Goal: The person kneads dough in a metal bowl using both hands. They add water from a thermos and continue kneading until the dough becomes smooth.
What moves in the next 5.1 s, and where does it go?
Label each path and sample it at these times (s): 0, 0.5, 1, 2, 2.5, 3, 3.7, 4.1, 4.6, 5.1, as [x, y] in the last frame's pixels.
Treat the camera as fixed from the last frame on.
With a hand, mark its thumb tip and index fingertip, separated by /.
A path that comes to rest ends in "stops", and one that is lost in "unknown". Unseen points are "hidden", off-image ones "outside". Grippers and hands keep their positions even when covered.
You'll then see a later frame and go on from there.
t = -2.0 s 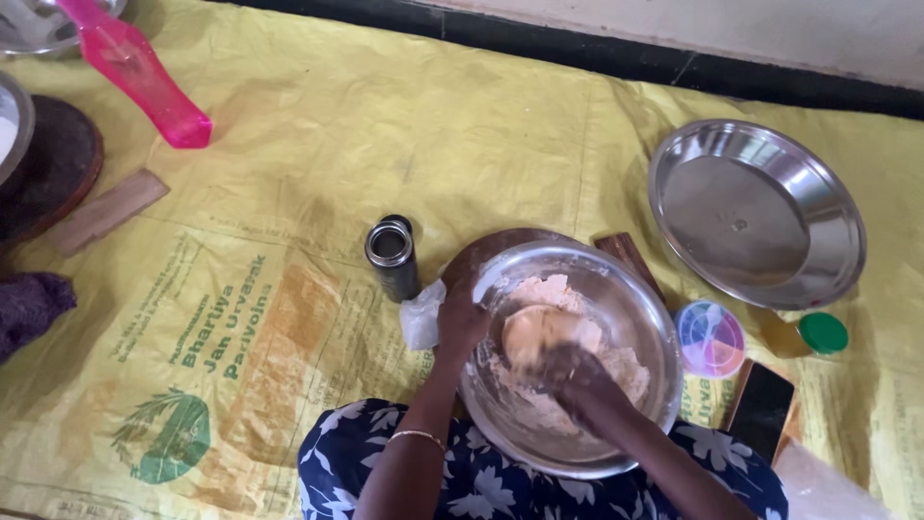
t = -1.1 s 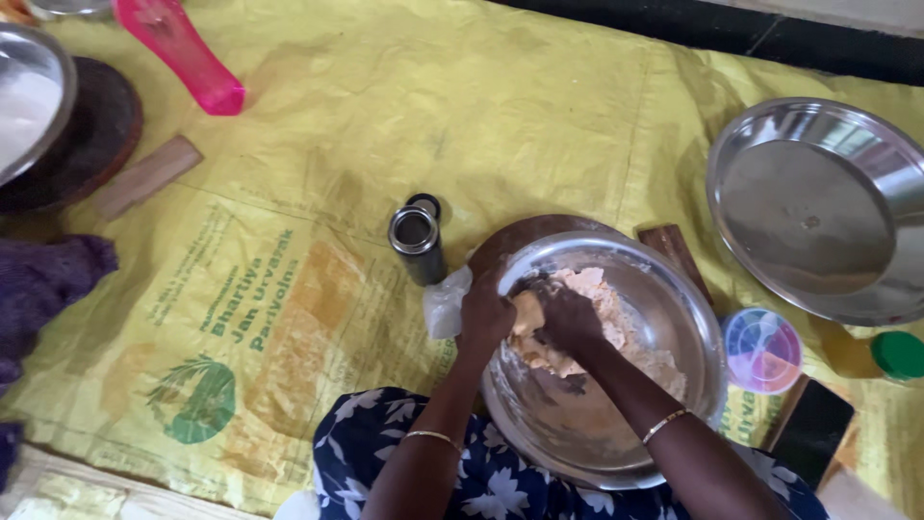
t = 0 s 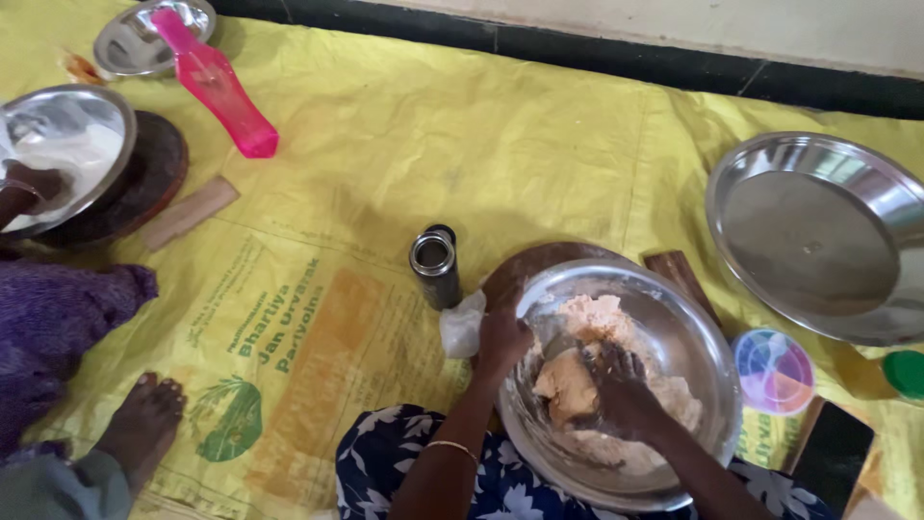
lump of dough: [572, 384] [569, 366] [575, 401] [587, 394] [599, 401] [583, 396] [574, 394] [571, 372] [623, 355] [609, 396]
left hand: [523, 321]/[523, 277] [531, 325]/[532, 290] [520, 327]/[518, 291] [529, 327]/[528, 287] [527, 326]/[522, 284] [527, 328]/[523, 285] [541, 329]/[524, 290] [530, 326]/[523, 284] stops
right hand: [567, 422]/[583, 338] [566, 375]/[557, 326] [583, 420]/[568, 366] [618, 420]/[607, 375] [599, 394]/[610, 334] [592, 365]/[594, 346] [572, 420]/[570, 355] [554, 371]/[558, 330] [621, 394]/[633, 354] [604, 373]/[611, 330]

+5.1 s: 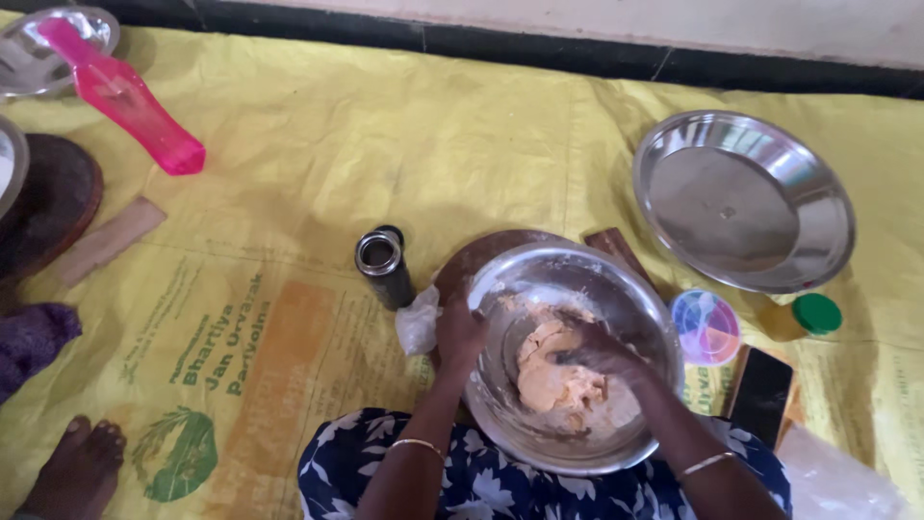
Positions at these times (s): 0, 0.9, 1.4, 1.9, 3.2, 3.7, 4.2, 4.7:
lump of dough: [557, 371] [539, 363] [516, 365] [516, 329] [526, 370] [521, 353] [536, 365] [525, 368]
left hand: [478, 312]/[467, 273] [473, 308]/[459, 273] [467, 311]/[460, 277] [465, 311]/[454, 276] [487, 314]/[467, 311] [473, 333]/[454, 308] [483, 318]/[463, 282] [474, 313]/[466, 274]
right hand: [551, 349]/[554, 309] [522, 360]/[517, 323] [514, 395]/[510, 338] [514, 314]/[527, 288] [519, 378]/[521, 325] [524, 334]/[526, 306] [563, 383]/[557, 339] [530, 403]/[520, 346]

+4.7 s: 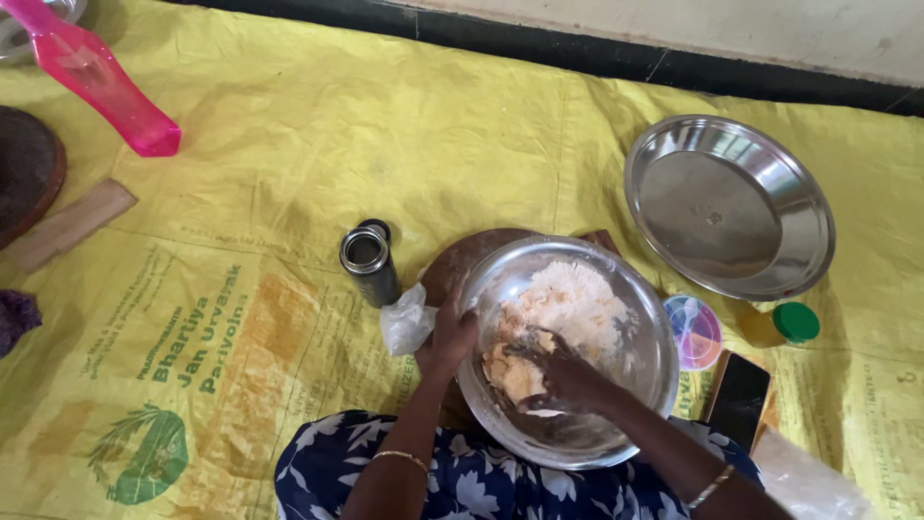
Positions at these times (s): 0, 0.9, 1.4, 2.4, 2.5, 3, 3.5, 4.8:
lump of dough: [520, 370] [527, 311] [529, 366] [556, 331] [570, 320] [523, 346] [530, 371] [590, 340]
right hand: [525, 405]/[515, 348] [536, 338]/[523, 302] [554, 406]/[513, 364] [563, 324]/[569, 289] [584, 322]/[590, 290] [523, 367]/[493, 335] [535, 389]/[506, 335] [620, 330]/[642, 294]

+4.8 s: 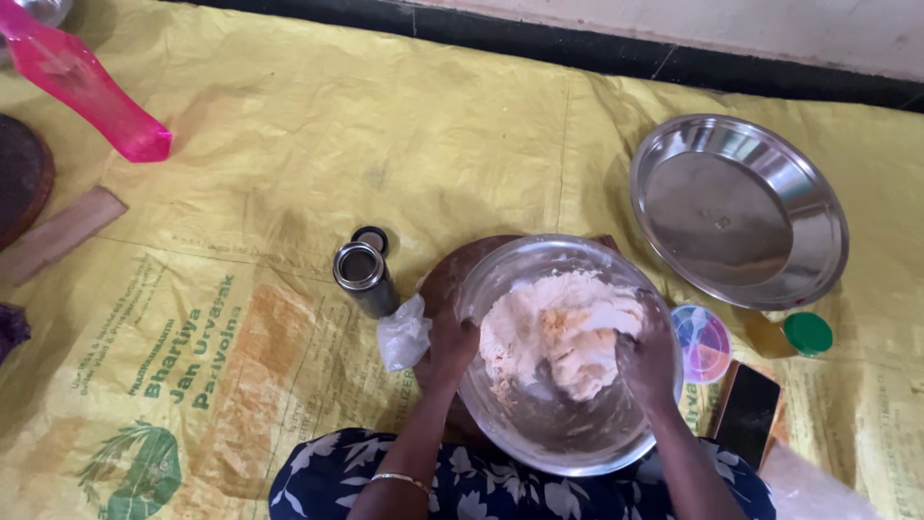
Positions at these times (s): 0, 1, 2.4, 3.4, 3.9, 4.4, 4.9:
lump of dough: [589, 347] [543, 375] [532, 380] [515, 365] [513, 340] [548, 336] [543, 358]
right hand: [620, 336]/[643, 299] [540, 388]/[562, 321] [531, 369]/[531, 326] [528, 402]/[538, 333] [512, 349]/[529, 297] [550, 354]/[580, 313] [582, 382]/[586, 344]

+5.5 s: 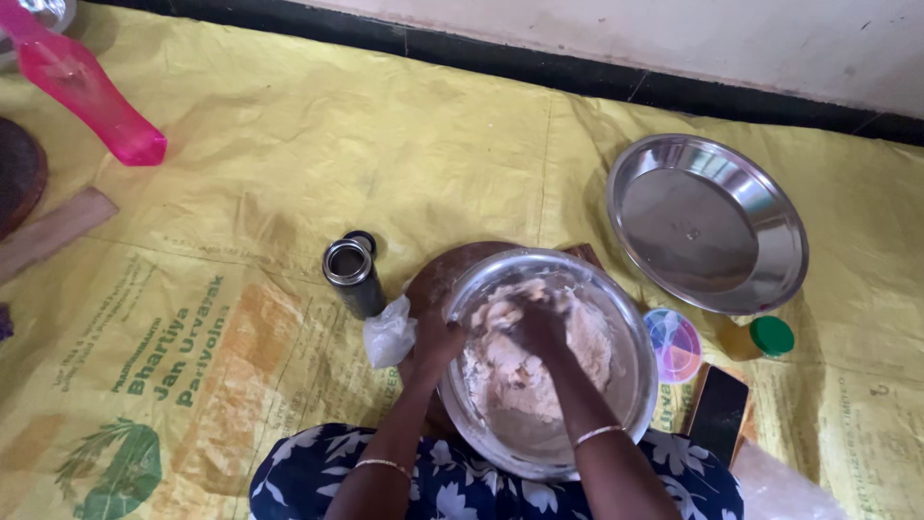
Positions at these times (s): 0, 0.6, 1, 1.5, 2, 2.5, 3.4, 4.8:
lump of dough: [513, 338] [508, 387] [498, 363] [524, 357] [537, 393] [522, 389] [528, 357] [524, 351]
right hand: [496, 331]/[509, 298] [513, 404]/[508, 355] [499, 350]/[508, 325] [543, 356]/[564, 322] [556, 377]/[565, 333] [515, 383]/[505, 345] [557, 395]/[550, 373] [557, 355]/[564, 320]

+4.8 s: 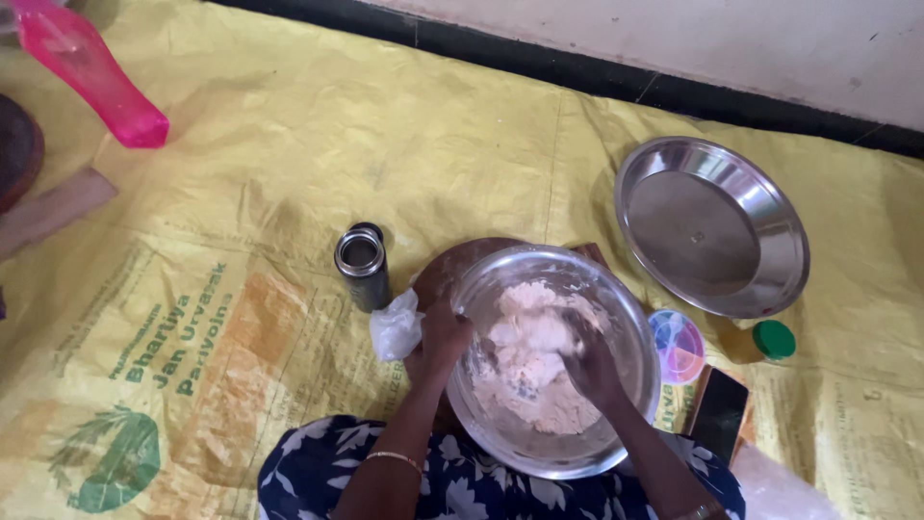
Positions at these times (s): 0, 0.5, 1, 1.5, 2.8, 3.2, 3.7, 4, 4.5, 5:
lump of dough: [531, 344] [540, 378] [508, 380] [501, 367] [521, 369] stops
black thermos: [364, 270] [364, 270] [364, 270] [364, 270] [458, 261] [471, 262] stops
left hand: [461, 316]/[452, 278] [463, 321]/[456, 285] [465, 322]/[460, 282] [474, 324]/[455, 285] [510, 308]/[500, 253] [495, 301]/[526, 269] [493, 306]/[531, 275] [494, 307]/[533, 277] [496, 309]/[535, 279] [503, 301]/[531, 270]
right hand: [562, 350]/[571, 316] [548, 375]/[553, 329] [520, 389]/[490, 347] [503, 358]/[502, 316] [566, 330]/[550, 316] [541, 311]/[536, 309] [534, 317]/[527, 304] [539, 312]/[528, 306] [538, 314]/[526, 309] [552, 310]/[533, 300]

